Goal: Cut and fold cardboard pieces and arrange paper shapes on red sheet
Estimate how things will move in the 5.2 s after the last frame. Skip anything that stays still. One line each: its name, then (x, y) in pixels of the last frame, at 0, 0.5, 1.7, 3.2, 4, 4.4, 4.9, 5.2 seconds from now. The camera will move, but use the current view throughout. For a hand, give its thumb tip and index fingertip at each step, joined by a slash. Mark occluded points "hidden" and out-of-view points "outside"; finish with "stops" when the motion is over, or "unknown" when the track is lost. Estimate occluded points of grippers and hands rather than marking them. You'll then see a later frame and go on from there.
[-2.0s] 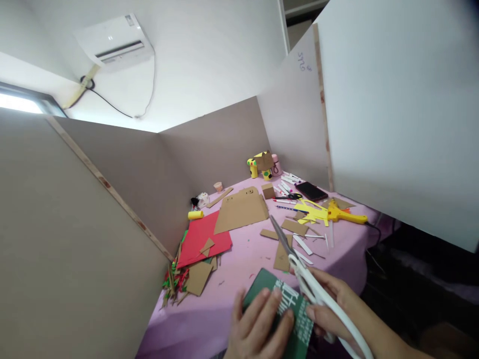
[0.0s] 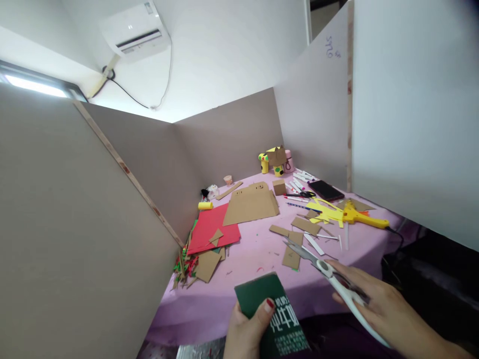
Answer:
white-handled scissors: (329, 273) (317, 318) (318, 316) (322, 236) stops
stack of small green-and-brown cardboard pieces: (271, 314) (252, 298) (266, 300) (257, 248) stops
left hand: (273, 296)/(267, 289) (246, 285)/(235, 272) (259, 285)/(248, 274) (268, 250)/(267, 253) (258, 251)/(260, 253) (252, 244)/(255, 247) (247, 238)/(252, 243) (247, 241)/(251, 242)
right hand: (336, 297)/(322, 265) (331, 356)/(307, 307) (328, 349)/(303, 306) (259, 243)/(258, 248) (262, 236)/(265, 247) (258, 236)/(261, 244) (261, 232)/(262, 242) (260, 241)/(260, 244)

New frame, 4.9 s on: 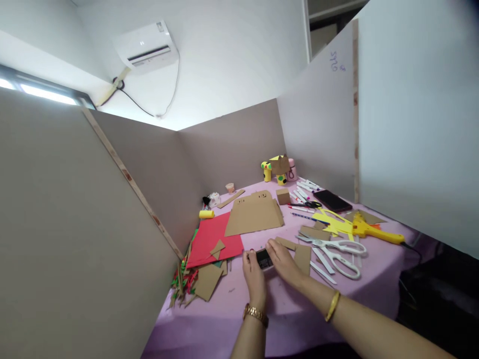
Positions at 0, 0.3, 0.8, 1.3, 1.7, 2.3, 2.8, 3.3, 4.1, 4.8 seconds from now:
stack of small green-and-brown cardboard pieces: (263, 258) (264, 260) (265, 261) (280, 319) (273, 288) (295, 316) (293, 326) (291, 328) (294, 325) (289, 322)
left hand: (251, 250)/(257, 256) (251, 253)/(256, 254) (248, 255)/(258, 259) (282, 293)/(285, 298) (266, 283)/(268, 287) (276, 310)/(266, 283) (273, 317)/(272, 301) (266, 307)/(265, 295) (277, 298)/(275, 292) (279, 298)/(295, 304)
right hand: (266, 243)/(268, 254) (265, 254)/(266, 257) (274, 260)/(271, 264) (301, 314)/(287, 327) (302, 287)/(292, 273) (308, 319)/(287, 292) (308, 335)/(303, 335) (307, 332)/(309, 341) (311, 304)/(318, 338) (313, 318)/(302, 336)

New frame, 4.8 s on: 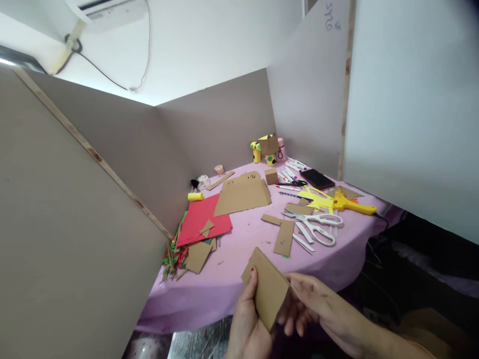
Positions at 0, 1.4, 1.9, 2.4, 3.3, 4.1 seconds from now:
stack of small green-and-brown cardboard pieces: (267, 288) (276, 289) (280, 302) (277, 319) (269, 269) (254, 227)
left hand: (260, 269)/(274, 273) (270, 273)/(281, 276) (273, 271)/(275, 264) (239, 274)/(263, 272) (249, 260)/(246, 255) (261, 235)/(244, 222)
right hand: (287, 284)/(278, 299) (285, 284)/(282, 287) (281, 280)/(272, 268) (279, 299)/(272, 285) (277, 267)/(276, 272) (265, 233)/(263, 237)

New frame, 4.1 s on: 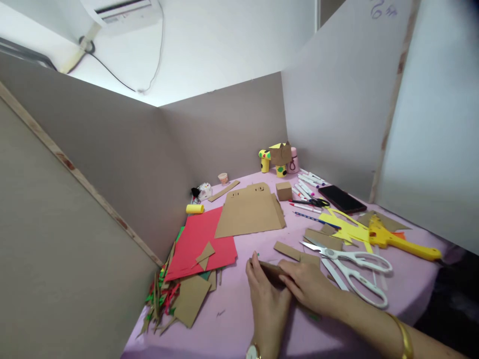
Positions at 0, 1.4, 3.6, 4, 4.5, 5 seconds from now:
stack of small green-and-brown cardboard pieces: (274, 273) (279, 280) outside stops
large cardboard carton panel with slots: (250, 211) (250, 211) (318, 183) (331, 234) (246, 241) (283, 212)
left hand: (280, 277)/(256, 254) (277, 279)/(251, 257) (228, 216)/(196, 198) (243, 228)/(246, 221) (228, 243)/(224, 236) (259, 288)/(269, 263)
right hand: (285, 276)/(282, 281) (290, 275)/(283, 286) (438, 117)/(409, 143) (396, 135)/(384, 121) (323, 247)/(308, 243) (359, 263)/(297, 241)

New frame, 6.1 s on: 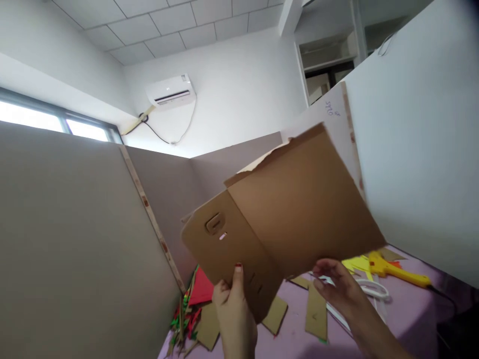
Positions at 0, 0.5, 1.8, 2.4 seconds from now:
large cardboard carton panel with slots: (284, 214) (290, 251) (256, 286) (254, 288)
left hand: (237, 267)/(236, 268) (252, 292)/(248, 293) (256, 307)/(248, 294) (250, 307)/(239, 289)
right hand: (316, 279)/(317, 269) (316, 280)/(312, 263) (304, 285)/(293, 281) (302, 341)/(283, 296)

